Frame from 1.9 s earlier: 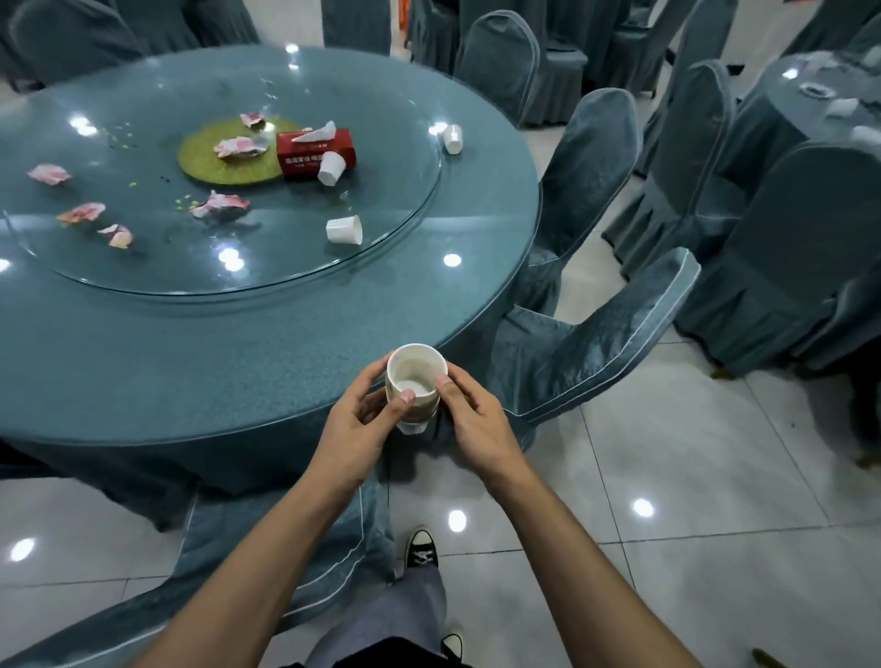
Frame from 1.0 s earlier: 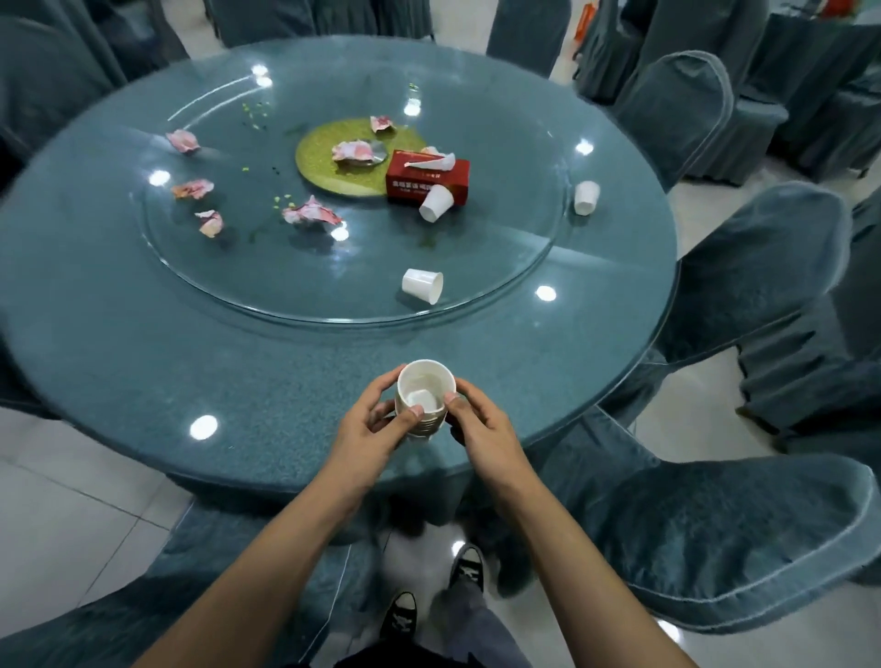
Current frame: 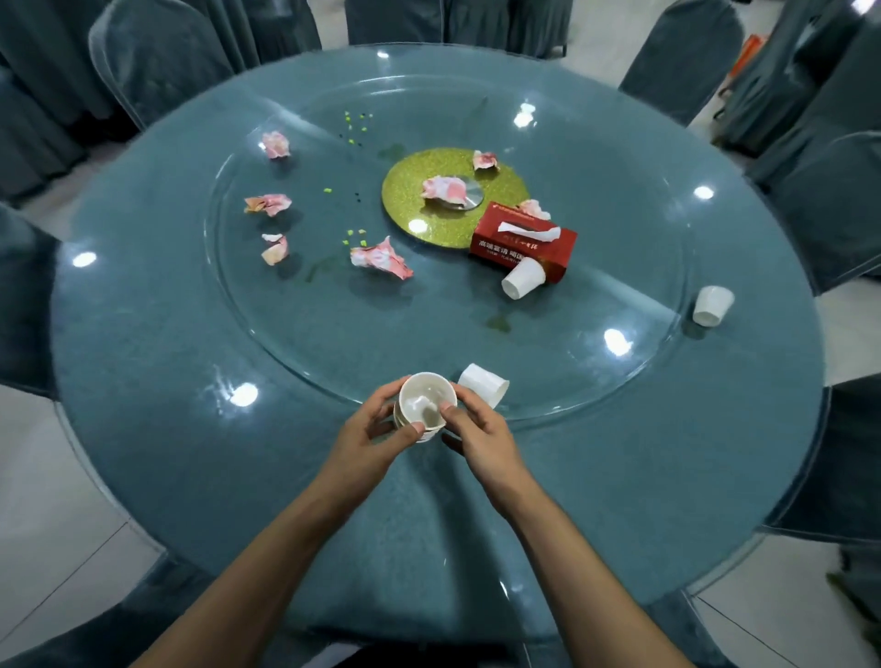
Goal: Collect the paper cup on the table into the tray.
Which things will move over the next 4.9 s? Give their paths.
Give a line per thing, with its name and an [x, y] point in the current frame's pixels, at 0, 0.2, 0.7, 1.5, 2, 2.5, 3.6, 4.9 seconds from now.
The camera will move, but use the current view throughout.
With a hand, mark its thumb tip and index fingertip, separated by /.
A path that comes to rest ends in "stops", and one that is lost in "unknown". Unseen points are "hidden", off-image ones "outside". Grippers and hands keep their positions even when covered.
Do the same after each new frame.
stack of white paper cups: [425, 406] [426, 377] [422, 335] [421, 333] [427, 327] [427, 321] [433, 309] [443, 310]
white paper cup: [483, 384] [483, 384] [483, 384] [482, 377] [451, 283] [445, 293] [432, 302] hidden
white paper cup: [523, 278] [523, 278] [523, 278] [523, 278] [523, 278] [523, 278] [525, 275] [459, 277]
left hand: [425, 430]/[419, 385] [421, 397]/[420, 357] [416, 354]/[415, 322] [411, 349]/[409, 320] [420, 336]/[410, 310] [430, 319]/[425, 298] [423, 303]/[422, 300] [436, 298]/[433, 291]
right hand: [442, 405]/[433, 385] [440, 377]/[431, 360] [435, 330]/[431, 321] [475, 397]/[495, 367] [449, 301]/[472, 254] [431, 311]/[437, 267] [519, 266]/[544, 276] [448, 291]/[466, 254]

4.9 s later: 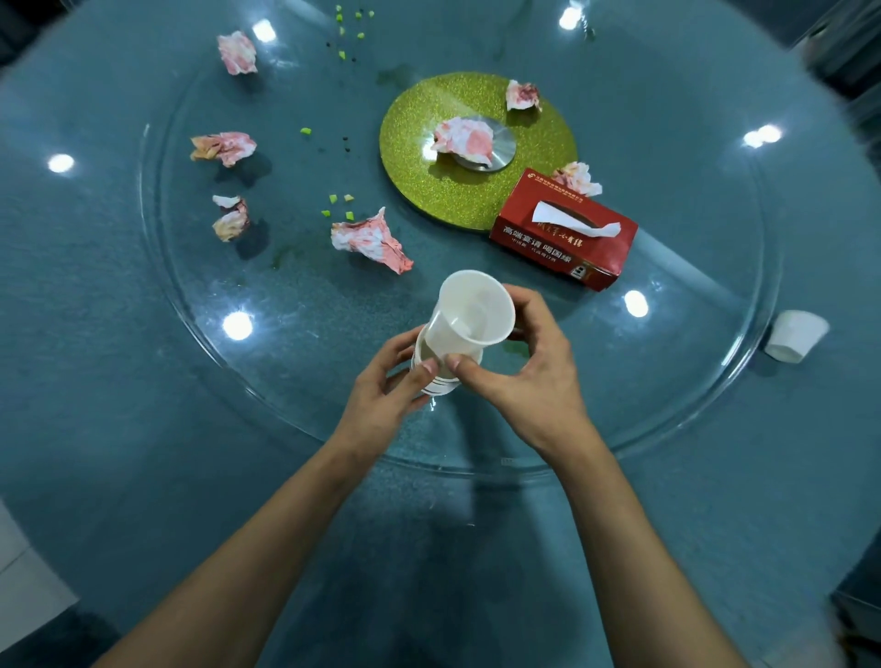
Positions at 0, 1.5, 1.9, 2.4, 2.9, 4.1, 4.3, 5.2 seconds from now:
stack of white paper cups: [440, 372] [475, 455] [522, 577] outside outside hidden outside outside
white paper cup: [468, 315] [496, 477] [555, 645] outside outside hidden hidden outside
left hand: [431, 360]/[430, 334] [450, 456]/[462, 413] [504, 564]/[512, 526] outside outside unknown
right hand: [448, 363]/[482, 302] [529, 452]/[479, 429] [577, 589]/[535, 537] outside outside unknown

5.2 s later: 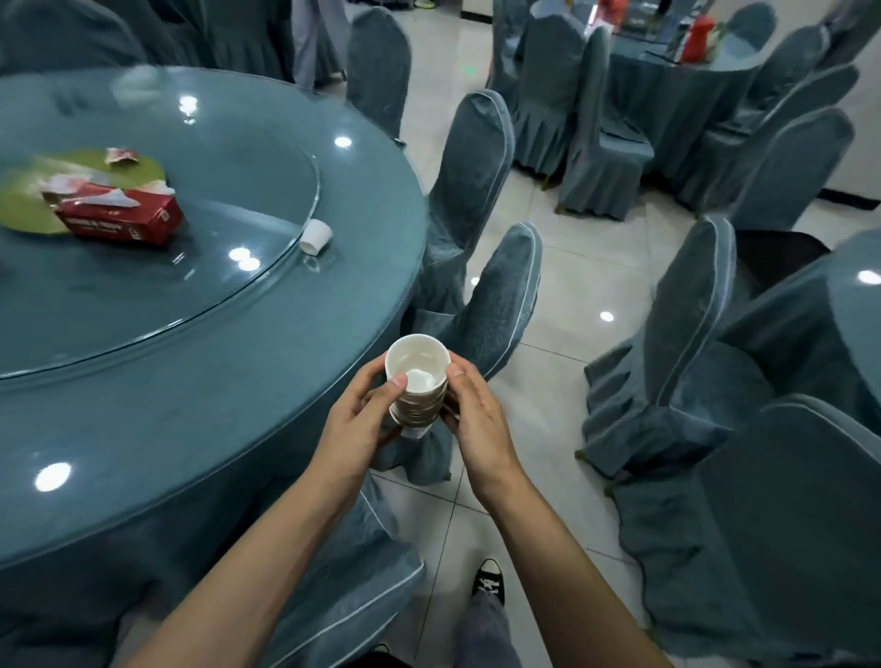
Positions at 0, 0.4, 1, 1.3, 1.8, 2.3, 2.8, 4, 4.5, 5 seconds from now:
stack of white paper cups: [416, 387] [453, 333] [474, 293] [437, 267] [349, 245] [314, 243] [298, 241] [293, 236] [295, 247] [297, 243]
white paper cup: [417, 365] [447, 314] [467, 277] [429, 252] [343, 234] [310, 237] [293, 237] [290, 233] [291, 244] hidden
white paper cup: [315, 237] [315, 237] [315, 237] [315, 237] [315, 237] [315, 237] [315, 237] [309, 225] [285, 203] [284, 222]
left hand: [411, 375]/[407, 356] [446, 326]/[435, 311] [459, 287]/[448, 275] [426, 261]/[418, 253] [338, 245]/[330, 237] [311, 241]/[298, 238] [293, 248]/[283, 236] [291, 235]/[281, 238] [272, 253]/[281, 242] [266, 238]/[277, 241]
right hand: [447, 369]/[430, 355] [476, 308]/[452, 306] [490, 265]/[467, 267] [449, 245]/[432, 248] [361, 227]/[347, 223] [326, 233]/[312, 226] [314, 227]/[308, 220] [321, 222]/[320, 217] [307, 199]/[303, 189] [307, 216]/[298, 208]

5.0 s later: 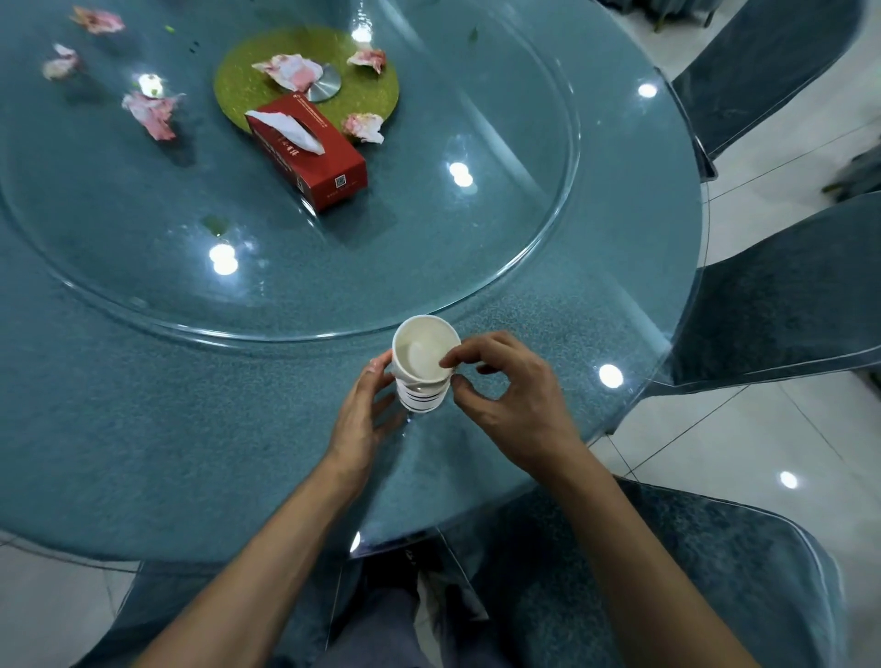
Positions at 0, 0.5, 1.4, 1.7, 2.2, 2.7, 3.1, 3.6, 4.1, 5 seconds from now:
stack of white paper cups: [423, 386] [422, 385] [421, 380] [427, 379] [503, 397] [717, 501] outside outside outside outside
white paper cup: [425, 350] [429, 351] [423, 363] [428, 361] [504, 374] [709, 459] outside outside outside outside
left hand: [380, 363]/[404, 355] [386, 362]/[410, 349] [399, 364]/[421, 358] [409, 366]/[427, 357] [486, 387]/[508, 376] [702, 490]/[719, 480] outside outside outside outside
right hand: [455, 381]/[448, 366] [460, 376]/[449, 363] [454, 372]/[440, 360] [455, 372]/[432, 367] [540, 391]/[503, 383] [788, 502]/[693, 456] outside outside outside outside

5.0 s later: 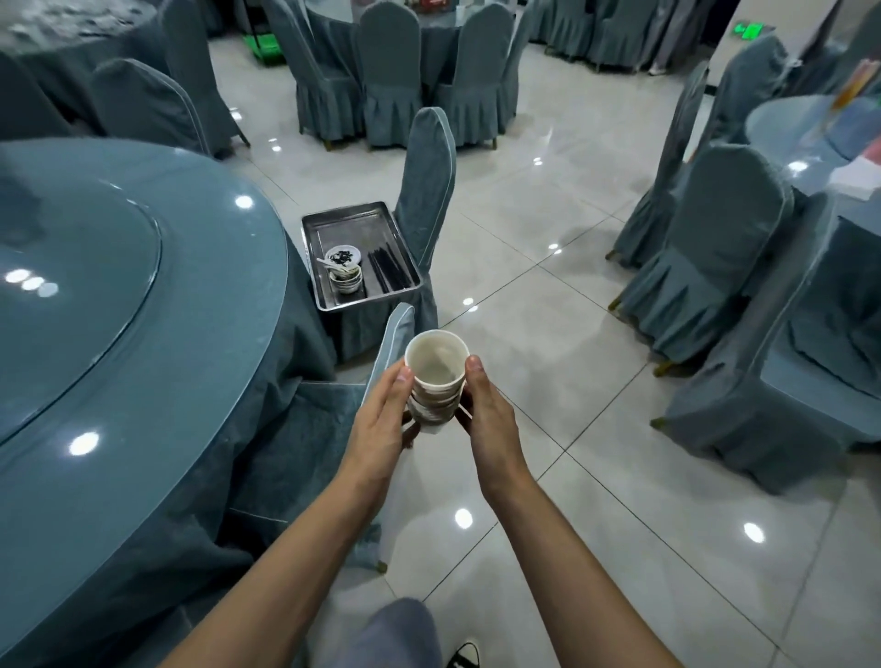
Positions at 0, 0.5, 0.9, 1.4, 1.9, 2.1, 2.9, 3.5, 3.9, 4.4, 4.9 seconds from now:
stack of white paper cups: [435, 381] [451, 271] [429, 229] [418, 192] [416, 171] [410, 162] [360, 143] [356, 183] [360, 207] [363, 213] [365, 213]
white paper cup: [436, 359] [451, 251] [428, 210] [416, 177] [413, 157] [407, 149] [357, 134] [355, 178] [358, 202] [362, 209] [363, 201]
left hand: [413, 365]/[428, 357] [431, 258]/[443, 256] [412, 218]/[423, 216] [407, 174]/[405, 187] [407, 158]/[405, 164] [405, 148]/[403, 153] [354, 140]/[352, 141] [350, 176]/[350, 178] [356, 207]/[356, 203] [360, 209]/[357, 209] [359, 187]/[349, 191]
right hand: [466, 354]/[440, 362] [473, 248]/[453, 257] [445, 204]/[430, 215] [430, 172]/[416, 182] [424, 152]/[413, 162] [416, 146]/[406, 157] [366, 123]/[360, 137] [361, 170]/[358, 180] [364, 194]/[361, 203] [367, 200]/[364, 208] [367, 192]/[366, 193]

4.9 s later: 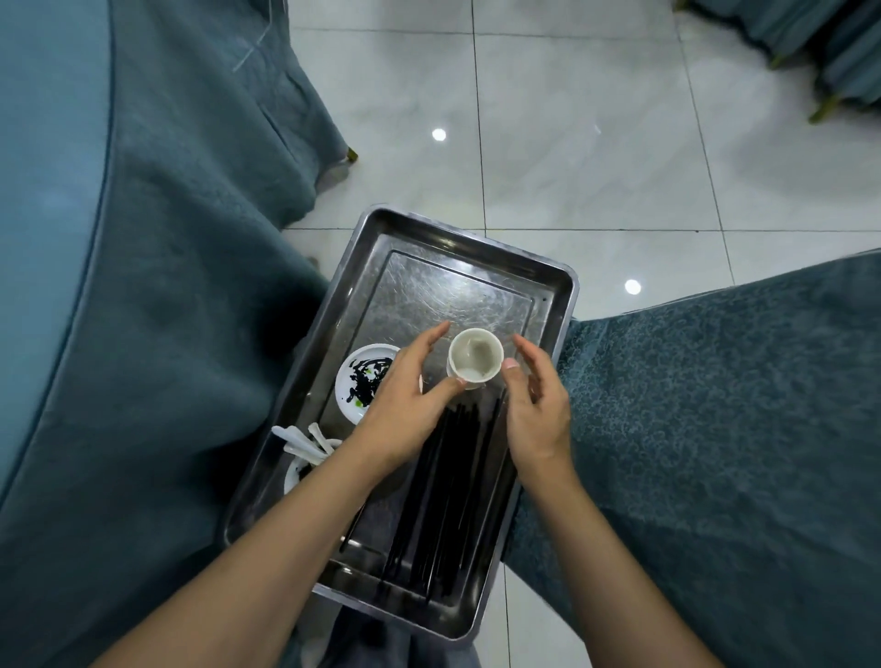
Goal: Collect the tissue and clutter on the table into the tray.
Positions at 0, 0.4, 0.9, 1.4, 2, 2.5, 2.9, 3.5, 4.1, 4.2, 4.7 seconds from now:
left hand: [472, 379]/[454, 321] [440, 440]/[430, 357] [252, 651]/[219, 512] unknown
right hand: [505, 358]/[509, 334] [488, 385]/[491, 350] [316, 491]/[325, 404] unknown

